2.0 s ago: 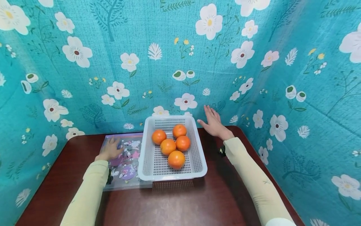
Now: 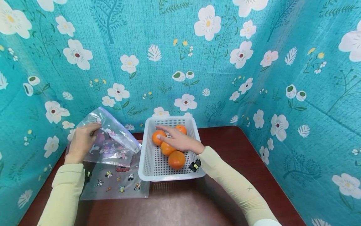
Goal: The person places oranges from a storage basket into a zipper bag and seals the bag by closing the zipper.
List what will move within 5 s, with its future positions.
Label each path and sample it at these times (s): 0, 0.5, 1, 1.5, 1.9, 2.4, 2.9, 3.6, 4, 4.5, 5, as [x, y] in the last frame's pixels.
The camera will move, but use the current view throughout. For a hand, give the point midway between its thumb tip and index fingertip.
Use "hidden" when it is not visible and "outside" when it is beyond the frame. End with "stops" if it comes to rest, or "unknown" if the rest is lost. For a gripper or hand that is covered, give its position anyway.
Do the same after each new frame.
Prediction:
clear zipper bag with purple zip and cartoon print: [107, 139] [113, 133] [117, 138] [121, 141] [124, 145] [131, 155] [132, 153] [124, 154] [123, 154] [125, 158] [123, 160]
left hand: [102, 129] [116, 126] [126, 129] [128, 129] [132, 134] [142, 136] [134, 136] [118, 129] [128, 128] [125, 129] [125, 130]
right hand: [159, 133] [148, 134] [143, 134] [142, 142] [142, 142] [142, 146] [147, 143] [156, 141] [146, 142] [156, 145] [151, 143]

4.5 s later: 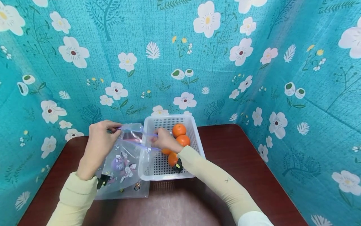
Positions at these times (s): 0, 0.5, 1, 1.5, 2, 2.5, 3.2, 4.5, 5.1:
orange: [173, 159] [173, 159] [173, 159] [173, 159] [180, 163] [179, 164] [171, 151] [148, 131] [148, 135]
right hand: [155, 144] [150, 142] [153, 134] [175, 152] [178, 161] [177, 166] [172, 151] [145, 132] [144, 136]

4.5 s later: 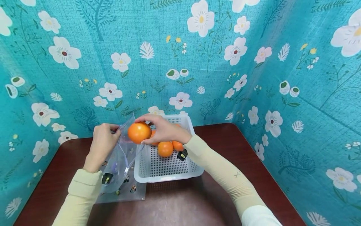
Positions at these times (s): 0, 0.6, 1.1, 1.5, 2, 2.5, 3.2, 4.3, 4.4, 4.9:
orange: [139, 133] [139, 138] [138, 139] [137, 141] [111, 173] stops
orange: [165, 149] [165, 149] [165, 149] [165, 149] [165, 149] [165, 149] [165, 150] [167, 156] stops
left hand: [122, 129] [122, 130] [122, 129] [121, 130] [118, 130] [116, 129] stops
right hand: [140, 133] [139, 137] [138, 139] [137, 140] [142, 132] [157, 132] [164, 147] [165, 158] [166, 158] [165, 154]

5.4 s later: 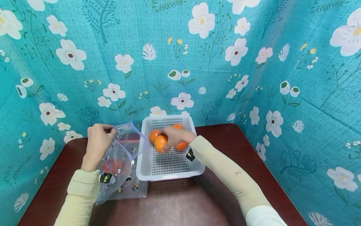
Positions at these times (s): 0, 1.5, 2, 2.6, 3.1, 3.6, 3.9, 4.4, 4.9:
orange: [162, 144] [148, 127] [145, 133] [142, 136] [141, 139] [140, 141] [140, 142] [110, 180] [110, 180]
right hand: [162, 143] [149, 128] [146, 134] [143, 137] [141, 140] [140, 141] [140, 142] [153, 133] [167, 137]

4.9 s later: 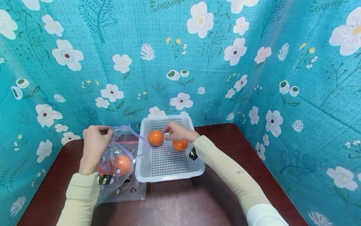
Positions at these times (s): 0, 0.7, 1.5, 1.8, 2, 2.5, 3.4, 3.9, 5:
orange: [180, 144] [180, 145] [181, 145] [181, 146] [181, 146] [181, 148] [174, 141] [168, 136] [154, 129]
right hand: [166, 137] [176, 141] [180, 144] [180, 145] [180, 146] [179, 147] [173, 141] [167, 136] [154, 130]

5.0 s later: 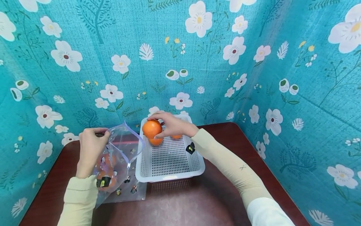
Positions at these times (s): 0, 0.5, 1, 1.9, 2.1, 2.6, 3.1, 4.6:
orange: [152, 129] [144, 132] [139, 138] [135, 142] [135, 143] [135, 144] [133, 143] [121, 168]
right hand: [153, 130] [145, 133] [140, 139] [136, 144] [135, 145] [135, 145] [133, 144] [135, 141]

